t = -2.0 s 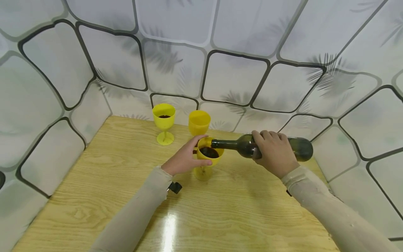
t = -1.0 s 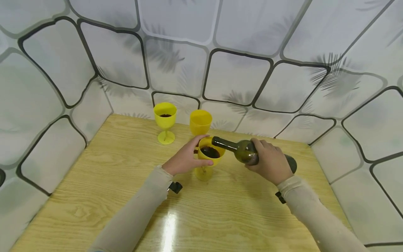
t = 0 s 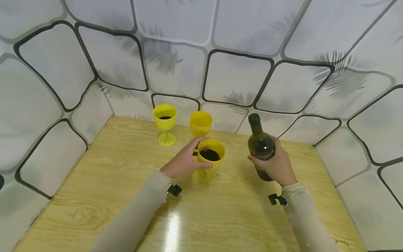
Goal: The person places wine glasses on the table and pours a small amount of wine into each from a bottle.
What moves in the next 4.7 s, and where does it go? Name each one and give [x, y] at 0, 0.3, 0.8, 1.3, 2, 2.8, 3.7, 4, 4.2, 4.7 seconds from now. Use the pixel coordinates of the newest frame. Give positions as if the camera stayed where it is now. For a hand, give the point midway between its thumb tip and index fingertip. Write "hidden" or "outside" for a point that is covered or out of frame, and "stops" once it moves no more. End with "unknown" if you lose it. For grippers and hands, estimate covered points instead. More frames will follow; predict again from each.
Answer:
dark green wine bottle: [262, 149] [273, 150] [289, 152] [292, 154] stops
yellow plastic goblet: [209, 160] [209, 160] [209, 160] [209, 160] [211, 160] [210, 161] [210, 160] [216, 159] [221, 156] [231, 142]
left hand: [211, 150] [211, 151] [211, 151] [211, 151] [211, 151] [211, 151] [208, 158] [216, 156] [221, 153] [230, 139]
right hand: [257, 146] [268, 146] [284, 147] [288, 148] [292, 148] stops

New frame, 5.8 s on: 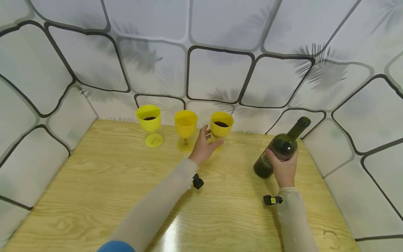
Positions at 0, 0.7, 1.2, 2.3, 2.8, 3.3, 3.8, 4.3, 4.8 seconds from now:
dark green wine bottle: [280, 150] [278, 150] [279, 149] [279, 149] [279, 149] [279, 149] [276, 148] [268, 150] [261, 151]
yellow plastic goblet: [186, 129] [186, 129] [186, 129] [187, 141] [186, 142] [185, 141] [186, 143] [191, 149] [198, 155]
left hand: [214, 132] [179, 140] [182, 124] [187, 140] [186, 140] [183, 135] [184, 137] [190, 143] [197, 148]
right hand: [278, 144] [274, 145] [275, 146] [275, 145] [275, 146] [277, 145] [272, 146] [265, 148] [257, 152]

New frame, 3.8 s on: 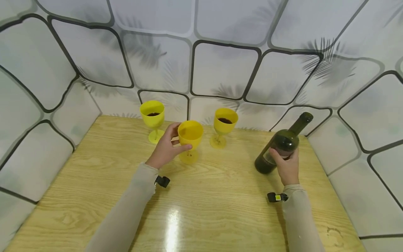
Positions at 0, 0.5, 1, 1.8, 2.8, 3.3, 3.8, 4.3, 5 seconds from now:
dark green wine bottle: [281, 146] [273, 147] [265, 148] [250, 150] [250, 144] [254, 143] [256, 141] [259, 140] [259, 136]
yellow plastic goblet: [190, 140] [195, 146] [202, 152] [204, 154] stops
left hand: [188, 134] [194, 140] [201, 145] [206, 146] stops
right hand: [277, 143] [269, 146] [261, 149] [245, 152] [247, 144] [249, 143] [251, 140] [253, 137] [252, 135]

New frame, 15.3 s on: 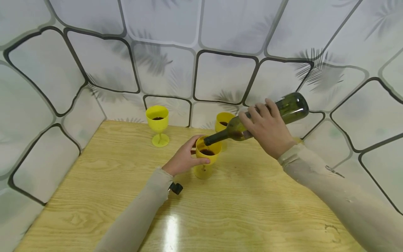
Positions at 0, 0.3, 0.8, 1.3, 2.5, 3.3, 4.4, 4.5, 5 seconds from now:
dark green wine bottle: [258, 121] [258, 121] [256, 120] [254, 125] [248, 142] [263, 145] [270, 148] [269, 148] [268, 145]
right hand: [249, 119] [250, 119] [248, 119] [246, 126] [245, 143] [259, 144] [265, 145] stops

